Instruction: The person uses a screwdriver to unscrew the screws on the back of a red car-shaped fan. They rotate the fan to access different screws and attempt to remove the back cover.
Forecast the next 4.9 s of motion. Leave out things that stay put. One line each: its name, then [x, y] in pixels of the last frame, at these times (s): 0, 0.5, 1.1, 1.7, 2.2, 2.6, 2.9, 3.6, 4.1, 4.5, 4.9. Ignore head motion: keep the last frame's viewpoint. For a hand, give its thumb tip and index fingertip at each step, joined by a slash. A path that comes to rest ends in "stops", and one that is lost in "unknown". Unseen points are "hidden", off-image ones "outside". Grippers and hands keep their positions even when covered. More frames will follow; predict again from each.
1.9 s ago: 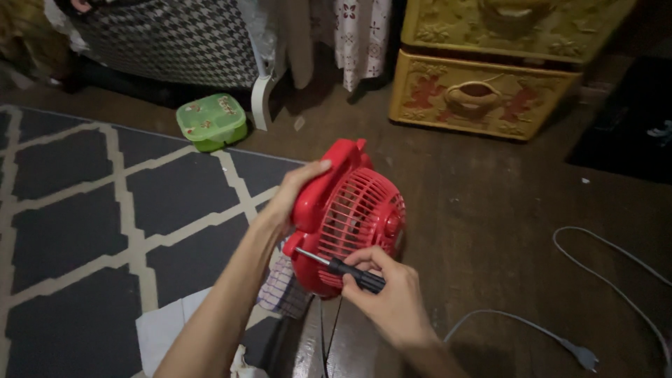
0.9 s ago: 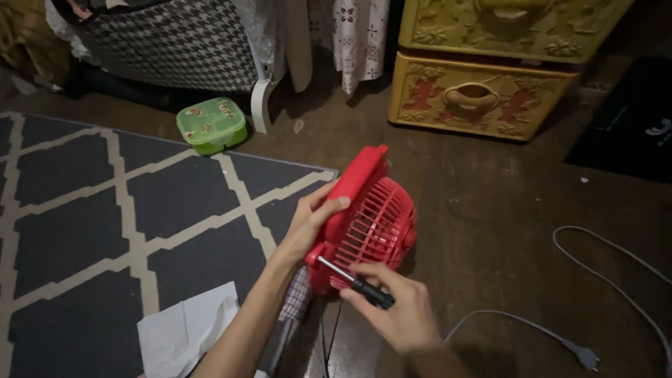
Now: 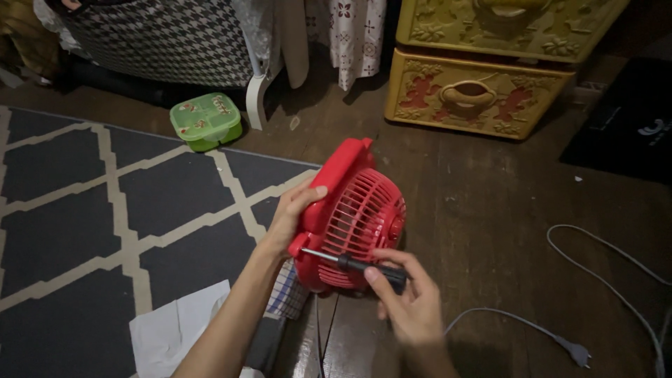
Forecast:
red car-shaped fan: [349, 220] [343, 218] [342, 219] [344, 220] [347, 220] [347, 220] [345, 220] [350, 220] [356, 222] [352, 221] [335, 236]
black-handled screwdriver: [357, 266] [349, 261] [344, 261] [351, 270] [350, 270] [350, 266] [372, 267] [356, 274] [364, 280] [361, 276] [323, 273]
left hand: [319, 190]/[334, 177] [308, 187]/[325, 171] [305, 184]/[324, 175] [302, 186]/[323, 180] [305, 184]/[327, 184] [304, 184]/[324, 183] [303, 183]/[323, 176] [313, 184]/[332, 184] [324, 189]/[341, 178] [316, 192]/[332, 180] [265, 210]/[287, 202]
right hand: [372, 275]/[375, 254] [359, 265]/[366, 241] [365, 252]/[358, 249] [364, 270]/[358, 261] [366, 261]/[363, 251] [369, 257]/[366, 252] [381, 273]/[383, 263] [379, 266]/[368, 283] [363, 289]/[373, 276] [362, 282]/[361, 280] [332, 251]/[341, 248]

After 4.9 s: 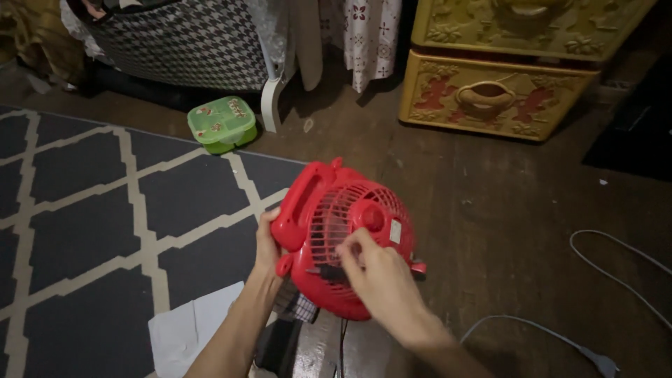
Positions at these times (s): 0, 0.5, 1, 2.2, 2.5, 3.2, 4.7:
red car-shaped fan: [344, 236] [342, 239] [343, 243] [337, 255] [337, 256] [335, 254] [405, 238]
black-handled screwdriver: [331, 273] [316, 291] [314, 282] [382, 331] [381, 331] [358, 325] [381, 319]
left hand: [275, 210]/[297, 203] [266, 216]/[289, 213] [266, 221]/[290, 218] [257, 234]/[276, 232] [258, 233]/[275, 231] [258, 230]/[277, 229] [342, 222]/[370, 223]
right hand: [340, 251]/[349, 248] [306, 308]/[324, 269] [307, 296]/[315, 271] [386, 337]/[393, 319] [385, 339]/[391, 321] [359, 335]/[362, 322] [382, 312]/[368, 326]

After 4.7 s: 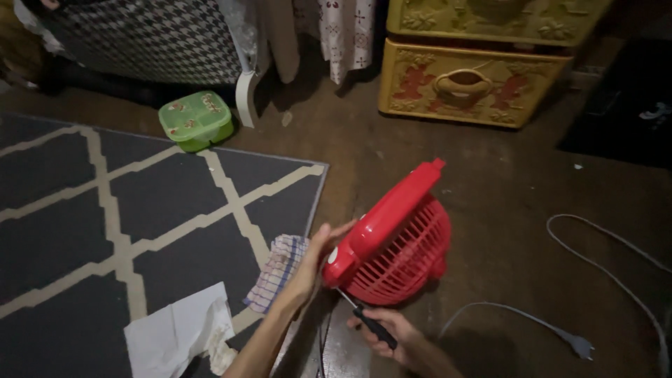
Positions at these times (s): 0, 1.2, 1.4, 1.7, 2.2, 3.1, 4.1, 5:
red car-shaped fan: [391, 239] [362, 212] [350, 217] [343, 223] [341, 222] [368, 165] [413, 231] [381, 229]
black-handled screwdriver: [370, 320] [366, 291] [359, 286] [368, 288] [360, 235] [392, 144] [454, 242] [349, 223]
left hand: [326, 226]/[356, 224] [298, 249]/[326, 239] [294, 245]/[326, 229] [290, 249]/[331, 230] [305, 239]/[341, 226] [363, 185]/[376, 183] [410, 262]/[405, 232] [342, 248]/[355, 243]
right hand: [371, 313]/[357, 327] [368, 302]/[369, 286] [364, 281]/[373, 279] [362, 280]/[374, 274] [355, 210]/[365, 217] [392, 105]/[395, 127] [457, 230]/[454, 229] [447, 215]/[443, 224]

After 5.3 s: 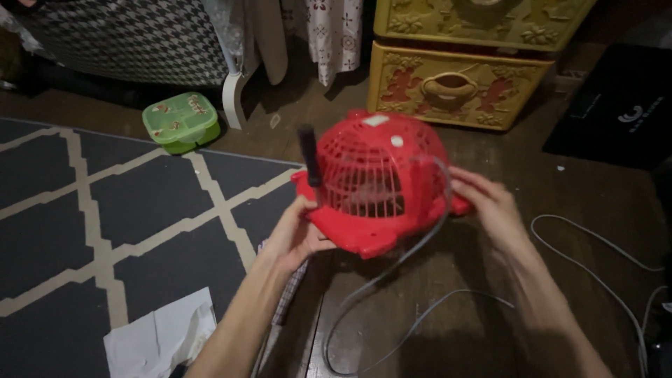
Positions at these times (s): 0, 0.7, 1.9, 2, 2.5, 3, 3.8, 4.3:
red car-shaped fan: [378, 184] [383, 182] [361, 285] [354, 288] [348, 289] [348, 289] [340, 292] [362, 275]
black-handled screwdriver: [311, 163] [280, 261] hidden hidden hidden hidden hidden hidden
left hand: [314, 203]/[338, 199] [314, 229]/[318, 227] [288, 224]/[311, 201] [292, 220]/[313, 199] [292, 220]/[311, 204] [297, 214]/[314, 201] [292, 212]/[306, 202] [307, 208]/[317, 206]
right hand: [457, 185]/[451, 173] [474, 226]/[474, 167] [457, 299]/[463, 269] [458, 305]/[461, 294] [449, 314]/[447, 313] [441, 312]/[446, 313] [454, 361]/[449, 341] [442, 274]/[444, 265]

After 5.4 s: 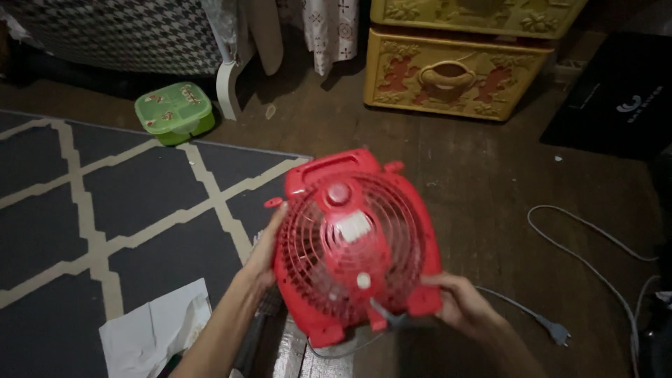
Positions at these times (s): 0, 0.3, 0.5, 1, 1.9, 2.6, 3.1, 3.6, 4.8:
red car-shaped fan: [355, 247] [332, 222] [330, 225] [339, 241] [350, 242] [350, 242] [350, 240] [355, 239] [347, 245]
black-handled screwdriver: [416, 322] [416, 322] [416, 322] [417, 307] [312, 289] [306, 284] [306, 281] [312, 264] [294, 246]
left hand: [282, 206]/[308, 213] [271, 215]/[295, 211] [267, 223]/[292, 217] [276, 224]/[295, 222] [292, 223]/[307, 235] [294, 221]/[308, 235] [293, 220]/[309, 237] [299, 218]/[313, 235] [288, 226]/[308, 233]
right hand: [427, 279]/[407, 273] [454, 275]/[454, 273] [386, 326]/[389, 303] [425, 314]/[420, 305] [336, 306]/[335, 294] [338, 298]/[340, 288] [339, 301]/[326, 286] [331, 268]/[337, 257] [310, 260]/[314, 239]

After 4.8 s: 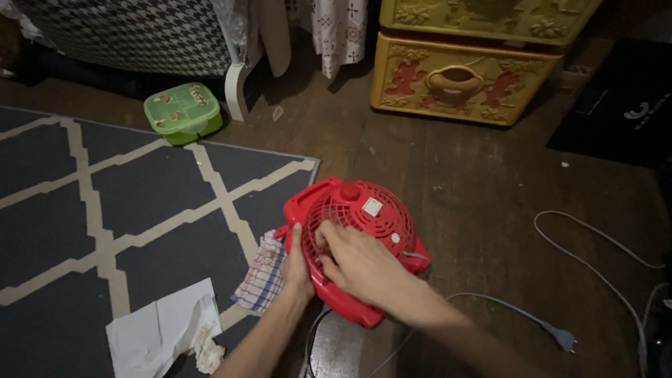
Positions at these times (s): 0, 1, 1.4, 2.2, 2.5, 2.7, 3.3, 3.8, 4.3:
red car-shaped fan: [354, 246] [355, 244] [355, 243] [350, 242] [351, 243] [352, 242] [350, 239] [364, 226] [381, 210]
black-handled screwdriver: [324, 252] [337, 254] [340, 251] [393, 281] [387, 287] [378, 292] [368, 294] [382, 296] [396, 303]
left hand: [296, 226]/[315, 233] [299, 221]/[317, 228] [300, 220]/[318, 224] [291, 230]/[309, 231] [292, 231]/[307, 233] [293, 232]/[307, 234] [293, 224]/[307, 235] [313, 200]/[315, 202] [342, 184]/[339, 191]
right hand: [322, 261]/[326, 240] [320, 254]/[334, 227] [322, 251]/[338, 229] [382, 281]/[390, 275] [373, 290]/[383, 282] [362, 288]/[384, 286] [366, 296]/[372, 280] [388, 305]/[406, 306] [395, 286]/[390, 301]

